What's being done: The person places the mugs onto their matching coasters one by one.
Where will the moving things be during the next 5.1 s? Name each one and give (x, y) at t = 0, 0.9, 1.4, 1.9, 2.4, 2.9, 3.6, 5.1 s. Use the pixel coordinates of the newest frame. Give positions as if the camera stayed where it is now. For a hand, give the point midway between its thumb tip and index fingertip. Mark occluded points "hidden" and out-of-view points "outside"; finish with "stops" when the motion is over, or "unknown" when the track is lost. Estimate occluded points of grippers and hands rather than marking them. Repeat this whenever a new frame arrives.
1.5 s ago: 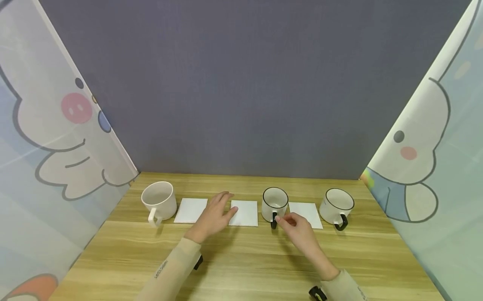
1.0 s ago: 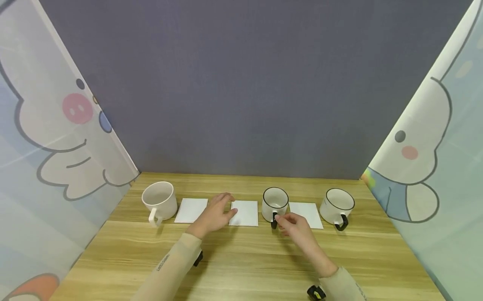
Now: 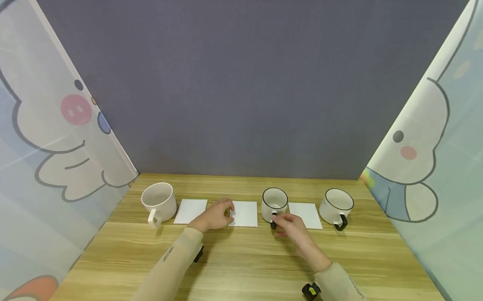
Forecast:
small white mug with black rim: (275, 205) (274, 205) (275, 205) (274, 204) (274, 204) (275, 202) (274, 200) (263, 197)
right hand: (274, 223) (270, 222) (269, 221) (269, 221) (270, 221) (270, 220) (269, 218) (258, 215)

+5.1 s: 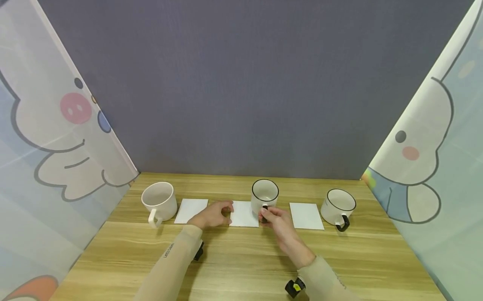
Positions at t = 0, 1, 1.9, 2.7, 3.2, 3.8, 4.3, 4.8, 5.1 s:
small white mug with black rim: (264, 197) (257, 198) (251, 198) (247, 199) (246, 201) stops
right hand: (259, 216) (250, 215) (244, 212) (239, 214) (238, 217) (237, 219) (242, 219) (259, 219) (265, 217)

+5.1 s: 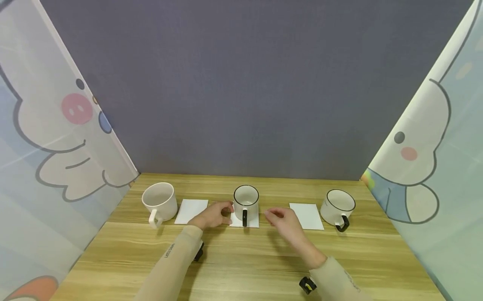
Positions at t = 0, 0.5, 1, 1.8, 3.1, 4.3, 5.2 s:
right hand: (265, 217) (280, 213) (291, 207) (314, 204) (347, 212) (346, 224) (344, 223)

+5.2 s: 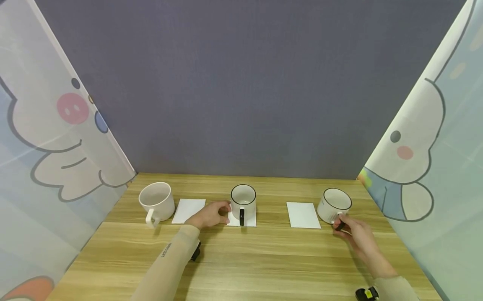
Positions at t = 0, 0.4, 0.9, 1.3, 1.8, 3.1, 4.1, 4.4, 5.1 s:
left hand: (228, 222) (228, 222) (222, 212) (217, 205) (221, 194) (256, 187) (280, 187) (286, 189) (296, 198)

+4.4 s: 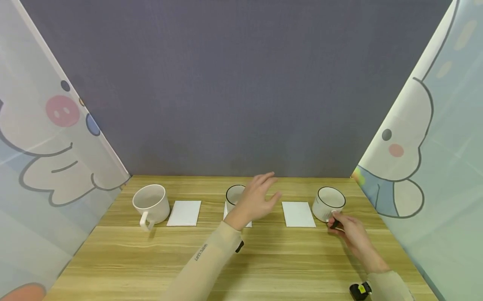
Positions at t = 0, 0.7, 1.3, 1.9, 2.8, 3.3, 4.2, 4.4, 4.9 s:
left hand: (281, 189) (291, 197) (292, 200) (293, 208) (289, 222) stops

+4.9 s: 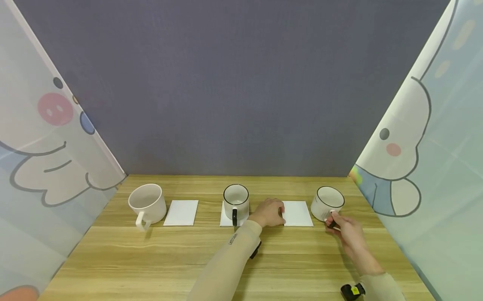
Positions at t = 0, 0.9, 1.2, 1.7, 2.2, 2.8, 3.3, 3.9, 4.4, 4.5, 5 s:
wide white mug with black rim: (328, 204) (330, 200) (329, 198) (324, 198) (320, 196) (316, 196) (312, 196) (306, 197) (303, 199) stops
right hand: (333, 218) (336, 215) (335, 213) (329, 213) (325, 211) (321, 210) (317, 211) (310, 211) (307, 212) stops

